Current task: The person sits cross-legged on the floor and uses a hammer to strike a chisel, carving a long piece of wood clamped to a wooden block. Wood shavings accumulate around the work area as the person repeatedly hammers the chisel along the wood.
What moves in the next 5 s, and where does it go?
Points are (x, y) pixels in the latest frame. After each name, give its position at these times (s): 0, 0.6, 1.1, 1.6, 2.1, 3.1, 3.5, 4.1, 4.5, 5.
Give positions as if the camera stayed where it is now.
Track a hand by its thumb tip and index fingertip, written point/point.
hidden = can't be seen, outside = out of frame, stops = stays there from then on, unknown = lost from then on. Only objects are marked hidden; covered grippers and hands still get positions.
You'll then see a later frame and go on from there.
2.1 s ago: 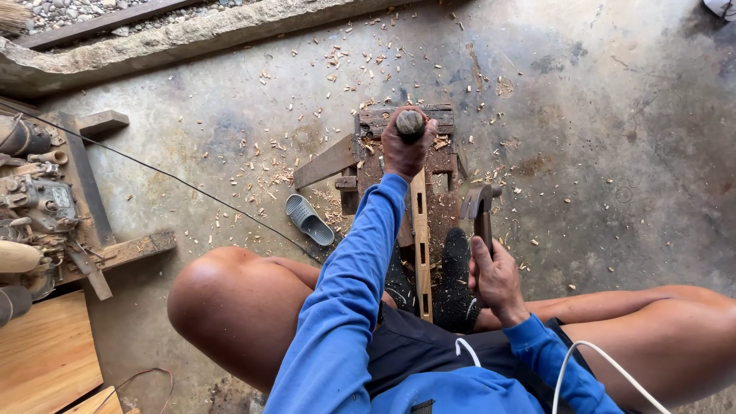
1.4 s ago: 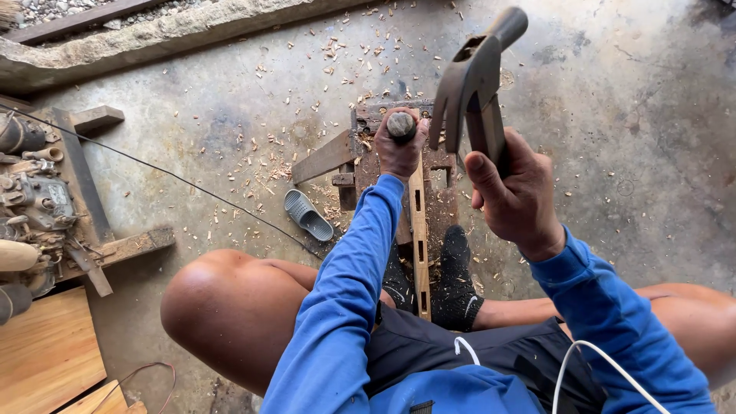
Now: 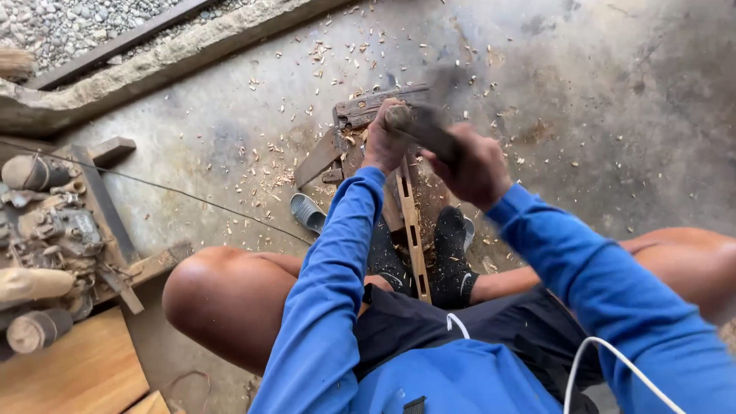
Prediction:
claw hammer: (435, 129) (508, 215) (498, 212) (490, 211) (638, 105) (546, 217) (548, 230) (517, 218) (501, 215) (488, 211)
black-handled chisel: (397, 120) (405, 76) (387, 105) (406, 105) (389, 116) (471, 161) (441, 208) (439, 219) stops
wooden-handled chisel: (391, 209) (391, 209) (391, 209) (391, 209) (391, 209) (391, 209) (391, 209) (385, 189) (381, 177) (411, 192)
left hand: (410, 133)/(402, 119) (427, 84)/(410, 70) (410, 98)/(386, 89) (419, 109)/(400, 95) (410, 120)/(393, 103) (472, 160)/(483, 146) (436, 228)/(451, 217) (393, 175)/(371, 180) (363, 151)/(365, 155) (403, 176)/(410, 181)
right hand: (434, 163)/(451, 142) (497, 239)/(494, 256) (491, 234)/(486, 250) (484, 235)/(480, 248) (516, 150)/(516, 132) (526, 240)/(523, 251) (540, 245)/(526, 259) (507, 236)/(497, 253) (493, 234)/(488, 252) (480, 233)/(478, 249)

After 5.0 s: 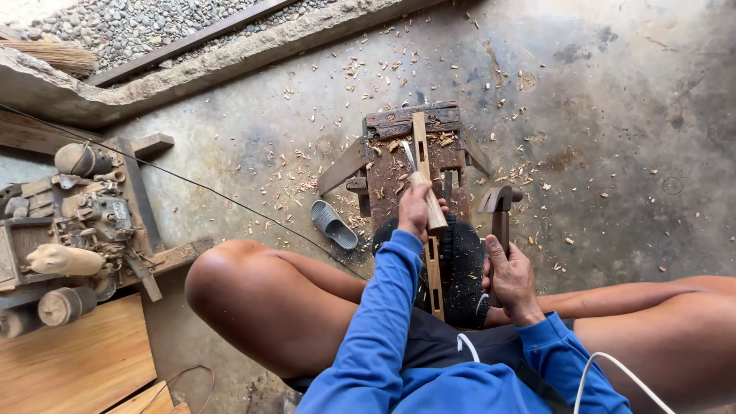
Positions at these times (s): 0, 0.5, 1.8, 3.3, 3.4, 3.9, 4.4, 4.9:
claw hammer: (500, 219) (500, 218) (457, 210) (509, 194) (515, 199) (507, 196) (512, 208) (511, 197)
wooden-handled chisel: (423, 193) (428, 197) (426, 187) (416, 133) (418, 127) (419, 112) (411, 70) (403, 48)
left hand: (419, 180)/(426, 186) (427, 177)/(436, 189) (432, 189)/(430, 178) (432, 154)/(418, 131) (432, 152)/(418, 130) (444, 138)/(437, 128) (428, 80)/(419, 80) (423, 77)/(417, 77)
right hand: (490, 239)/(488, 256) (488, 243)/(488, 254) (458, 231)/(474, 223) (488, 211)/(496, 201) (479, 192)/(485, 188) (494, 212)/(494, 216) (508, 210)/(500, 223) (509, 198)/(500, 214)

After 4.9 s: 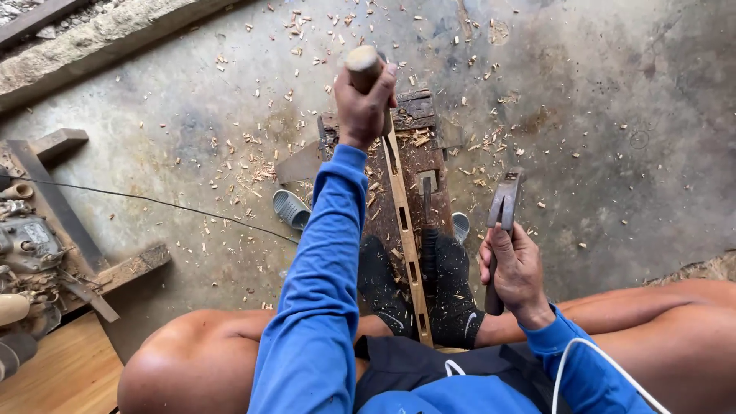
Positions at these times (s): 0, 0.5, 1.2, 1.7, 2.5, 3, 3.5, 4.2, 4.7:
claw hammer: (503, 221) (507, 161) (488, 64) (480, 65) (502, 101) (511, 221) (438, 149) (509, 251) (499, 249)
wooden-handled chisel: (368, 80) (389, 68) (393, 71) (399, 73) (360, 119) (386, 125) (382, 126) (406, 225) (394, 216)
left hand: (393, 67)/(384, 63) (412, 62)/(394, 45) (412, 71)/(390, 54) (413, 77)/(389, 59) (406, 123)/(393, 124) (414, 124)/(401, 121) (410, 125)/(397, 112) (433, 256)/(437, 239) (404, 232)/(385, 207)
right hand: (501, 226)/(489, 238) (506, 182)/(495, 186) (494, 0)/(481, 17) (437, 55)/(459, 54) (487, 120)/(492, 138) (506, 229)/(502, 245) (431, 186)/(454, 174) (499, 266)/(489, 276) (489, 269)/(480, 274)

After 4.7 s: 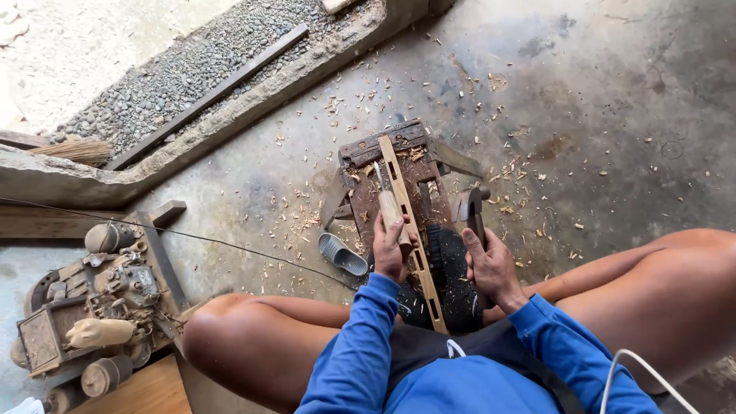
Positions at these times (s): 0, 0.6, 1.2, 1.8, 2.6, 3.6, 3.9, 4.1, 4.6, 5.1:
claw hammer: (475, 219) (473, 220) (458, 302) (431, 259) (460, 213) (469, 230) (432, 163) (493, 206) (488, 210) (493, 214)
wooden-handled chisel: (391, 210) (404, 209) (415, 215) (417, 218) (366, 159) (385, 161) (395, 193) (385, 173) (372, 122) (358, 132)
left hand: (399, 221)/(385, 206) (395, 199)/(415, 205) (408, 207)/(423, 211) (413, 213)/(430, 214) (392, 163)/(383, 160) (404, 170)/(391, 151) (405, 192)/(398, 172) (401, 177)/(395, 159) (371, 112)/(372, 114) (377, 124)/(372, 127)
right hand: (467, 234)/(467, 247) (465, 242)/(474, 235) (452, 289)/(456, 271) (451, 270)/(453, 249) (451, 238)/(469, 236) (436, 230)/(445, 215) (426, 185)/(440, 182) (480, 220)/(483, 223) (487, 210)/(484, 233) (492, 210)/(488, 232)

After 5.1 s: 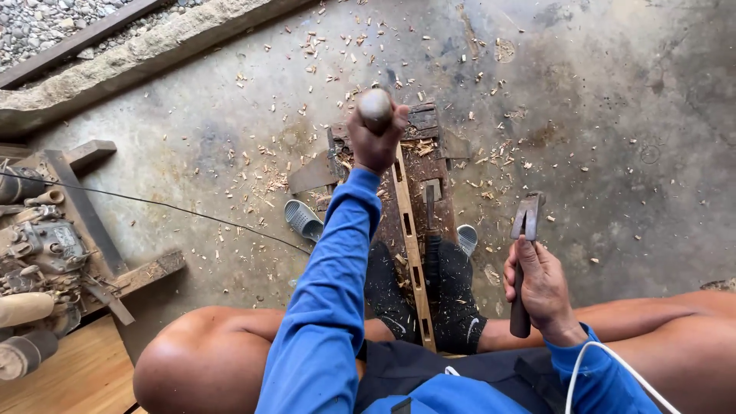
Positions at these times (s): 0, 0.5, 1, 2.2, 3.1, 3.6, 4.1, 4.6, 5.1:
claw hammer: (524, 244) (517, 241) (514, 245) (423, 92) (464, 103) (515, 226) (441, 191) (519, 276) (516, 269)
wooden-handled chisel: (376, 113) (393, 92) (382, 139) (393, 101) (411, 146) (394, 165) (384, 139) (403, 231) (412, 220)
left hand: (405, 108)/(394, 108) (415, 80)/(407, 89) (415, 134)/(400, 125) (422, 97)/(413, 87) (427, 145)/(419, 136) (418, 164)/(411, 159) (409, 142)/(404, 133) (435, 219)/(428, 228) (423, 236)/(412, 213)
right hand: (526, 241)/(513, 261) (515, 239)/(506, 261) (511, 246)/(503, 265) (426, 83)/(450, 93) (449, 126)/(473, 143) (509, 235)/(504, 250) (438, 229)/(460, 227) (507, 290)/(500, 300) (507, 282)/(496, 290)

